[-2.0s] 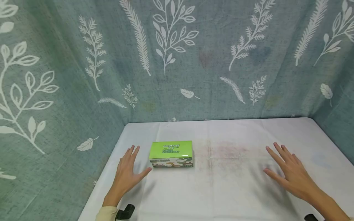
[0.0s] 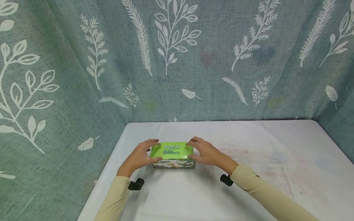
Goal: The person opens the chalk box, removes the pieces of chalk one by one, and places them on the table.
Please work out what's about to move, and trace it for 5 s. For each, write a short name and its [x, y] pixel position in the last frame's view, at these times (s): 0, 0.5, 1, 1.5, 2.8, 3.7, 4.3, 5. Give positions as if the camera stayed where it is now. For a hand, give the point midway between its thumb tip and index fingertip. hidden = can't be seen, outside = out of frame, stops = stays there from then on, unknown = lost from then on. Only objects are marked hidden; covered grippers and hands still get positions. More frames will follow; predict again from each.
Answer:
left hand: [156, 151] [154, 152] [154, 152] [154, 154] [151, 145] [144, 141] [140, 145] [155, 147]
right hand: [180, 151] [179, 154] [180, 154] [180, 154] [181, 147] [178, 145] [188, 141] [184, 150]

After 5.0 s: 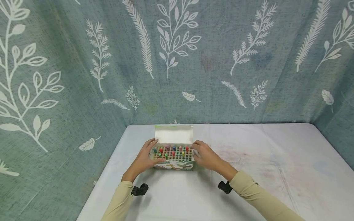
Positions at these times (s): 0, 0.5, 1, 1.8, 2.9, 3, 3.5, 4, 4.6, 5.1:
red chalk stick: [187, 149] [187, 149] [187, 149] [187, 149] [188, 146] [188, 145] [192, 139] [199, 134] [206, 136] [209, 139]
right hand: [184, 151] [182, 148] [179, 148] [179, 147] [180, 141] [180, 141] [186, 136] [197, 131] [205, 134] [208, 137]

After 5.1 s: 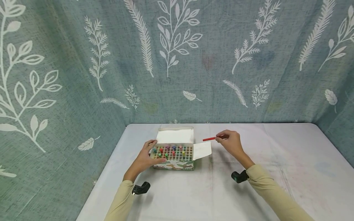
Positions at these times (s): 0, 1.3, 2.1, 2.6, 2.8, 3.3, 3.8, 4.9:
red chalk stick: [210, 139] [214, 145] stops
right hand: [209, 137] [210, 144] [211, 142] [208, 136] [206, 134] [198, 134] [186, 140] [172, 153]

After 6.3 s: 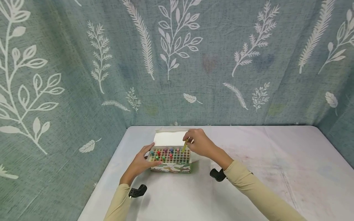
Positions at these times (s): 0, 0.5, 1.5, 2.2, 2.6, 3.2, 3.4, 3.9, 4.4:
yellow chalk stick: [185, 145] [195, 138] [217, 138] [215, 147] [214, 152] stops
right hand: [178, 142] [191, 135] [216, 136] [214, 146] [211, 150] [209, 153] [210, 151] [207, 143] [196, 142]

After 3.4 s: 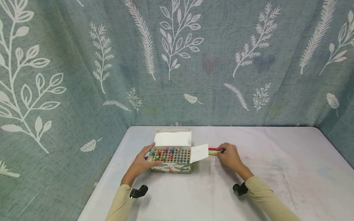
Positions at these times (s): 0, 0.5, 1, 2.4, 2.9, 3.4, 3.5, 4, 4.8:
pink chalk stick: [179, 150] [179, 150] [179, 150] [179, 150] [178, 150] [178, 149] [178, 148] [181, 143] [193, 138]
right hand: [210, 152] [207, 143] [197, 142] [171, 149] [173, 152] [170, 147] [170, 146] [176, 139] [190, 135]

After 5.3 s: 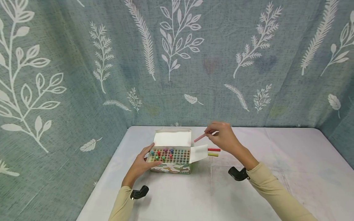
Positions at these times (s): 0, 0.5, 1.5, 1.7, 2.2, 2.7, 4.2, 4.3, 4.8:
pink chalk stick: [200, 138] [208, 139] [218, 148] [218, 150] [216, 153] [213, 156] [210, 160] stops
right hand: [199, 134] [209, 135] [218, 146] [218, 148] [215, 151] [211, 154] [205, 150] [203, 148] [188, 146]

